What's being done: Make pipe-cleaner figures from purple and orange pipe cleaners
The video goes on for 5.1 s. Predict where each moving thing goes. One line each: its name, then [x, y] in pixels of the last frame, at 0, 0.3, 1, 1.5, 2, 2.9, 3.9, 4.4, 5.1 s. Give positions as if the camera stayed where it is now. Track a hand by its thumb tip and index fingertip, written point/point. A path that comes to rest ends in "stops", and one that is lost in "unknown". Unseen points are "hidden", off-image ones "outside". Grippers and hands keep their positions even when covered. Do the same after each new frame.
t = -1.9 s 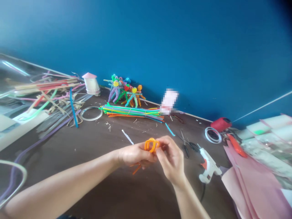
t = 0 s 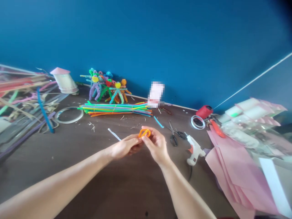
bunch of orange pipe cleaners: [142, 136] [140, 141] [141, 134] [141, 138] [139, 142] [139, 145] [142, 135] stops
left hand: [143, 139]/[139, 145] [143, 139]/[136, 147] [143, 134]/[143, 140] [144, 137]/[141, 144] [145, 139]/[142, 142] [144, 138]/[144, 149] [144, 138]/[148, 140] [143, 139]/[148, 139] [142, 140]/[145, 141]
right hand: [143, 137]/[143, 128] [143, 140]/[141, 130] [149, 132]/[150, 131] [147, 134]/[148, 130] [144, 136]/[143, 134] [143, 138]/[142, 135] [144, 136]/[144, 128] [145, 138]/[142, 128] [143, 138]/[144, 126]

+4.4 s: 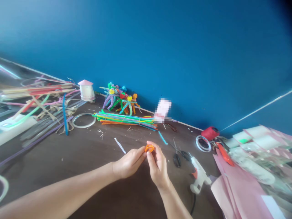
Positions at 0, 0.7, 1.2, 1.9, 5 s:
bunch of orange pipe cleaners: [147, 150] [147, 151] [143, 155] [140, 160] [137, 147]
left hand: [147, 154]/[152, 155] [146, 155]/[148, 156] [147, 149]/[145, 156] [148, 151]/[144, 159] [139, 137]/[141, 143]
right hand: [149, 153]/[148, 143] [147, 154]/[149, 141] [149, 152]/[151, 141] [154, 150]/[149, 143] unknown

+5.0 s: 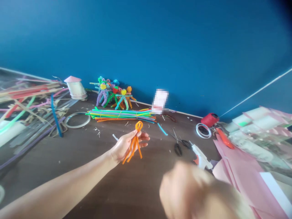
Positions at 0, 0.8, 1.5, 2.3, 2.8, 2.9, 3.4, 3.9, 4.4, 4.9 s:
bunch of orange pipe cleaners: [135, 141] [141, 144] [142, 142] [142, 142] [145, 147] [145, 147] [145, 149] [143, 152] [144, 153] [141, 151]
left hand: [137, 130]/[139, 136] [141, 136]/[147, 132] [143, 136]/[145, 139] [143, 134]/[146, 136] [147, 142]/[146, 150] [147, 142]/[145, 151] [146, 143]/[149, 147] [146, 140]/[145, 146] [148, 142]/[146, 152] [146, 138]/[145, 148]

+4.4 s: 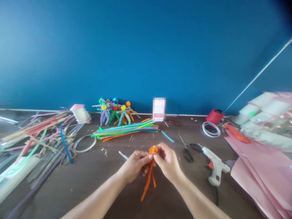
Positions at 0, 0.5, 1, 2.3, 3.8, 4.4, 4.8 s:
bunch of orange pipe cleaners: [151, 167] [148, 165] [150, 168] [146, 172] [151, 175] [152, 167] [152, 168]
left hand: [153, 154]/[154, 165] [150, 151]/[152, 161] [153, 155]/[154, 166] [151, 157]/[152, 164] [156, 160]/[156, 170] [154, 157]/[153, 163] [154, 157]/[154, 163]
right hand: [153, 152]/[154, 154] [154, 152]/[153, 152] [155, 153]/[153, 155] [154, 152]/[148, 151] [158, 154]/[152, 148] [154, 154]/[153, 157] [154, 154]/[154, 158]

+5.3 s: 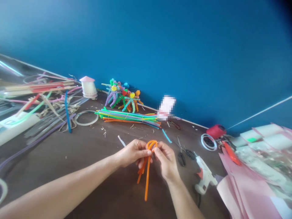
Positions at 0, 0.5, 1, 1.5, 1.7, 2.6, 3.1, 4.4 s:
left hand: [154, 151]/[152, 159] [153, 154]/[152, 162] [153, 150]/[151, 155] [149, 148]/[149, 154] [149, 151]/[149, 158] [150, 153]/[148, 160] [150, 154]/[147, 159] [151, 151]/[149, 155]
right hand: [155, 148]/[153, 153] [154, 148]/[153, 148] [154, 147]/[153, 149] [153, 148]/[151, 142] [153, 150]/[150, 142] [153, 147]/[152, 148] [152, 149]/[149, 143] [152, 149]/[149, 148]

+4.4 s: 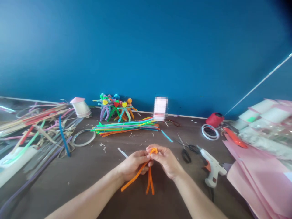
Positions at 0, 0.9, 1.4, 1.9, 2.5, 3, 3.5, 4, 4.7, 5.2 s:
bunch of orange pipe cleaners: [147, 167] [143, 149] [144, 154] [145, 151] [146, 153] [148, 160] [150, 163] [150, 164] [145, 162] [146, 163]
left hand: [152, 156]/[151, 160] [143, 145]/[143, 146] [142, 147]/[141, 151] [145, 144]/[149, 143] [146, 144]/[146, 147] [151, 149]/[152, 155] [152, 150]/[153, 158] [151, 150]/[153, 158] [149, 149]/[151, 153] [150, 151]/[152, 157]
right hand: [151, 154]/[149, 153] [145, 155]/[143, 160] [147, 154]/[145, 163] [145, 154]/[145, 161] [148, 154]/[147, 158] [154, 147]/[152, 146] [152, 150]/[151, 148] [151, 151]/[150, 150] [154, 147]/[151, 146] [154, 149]/[154, 152]

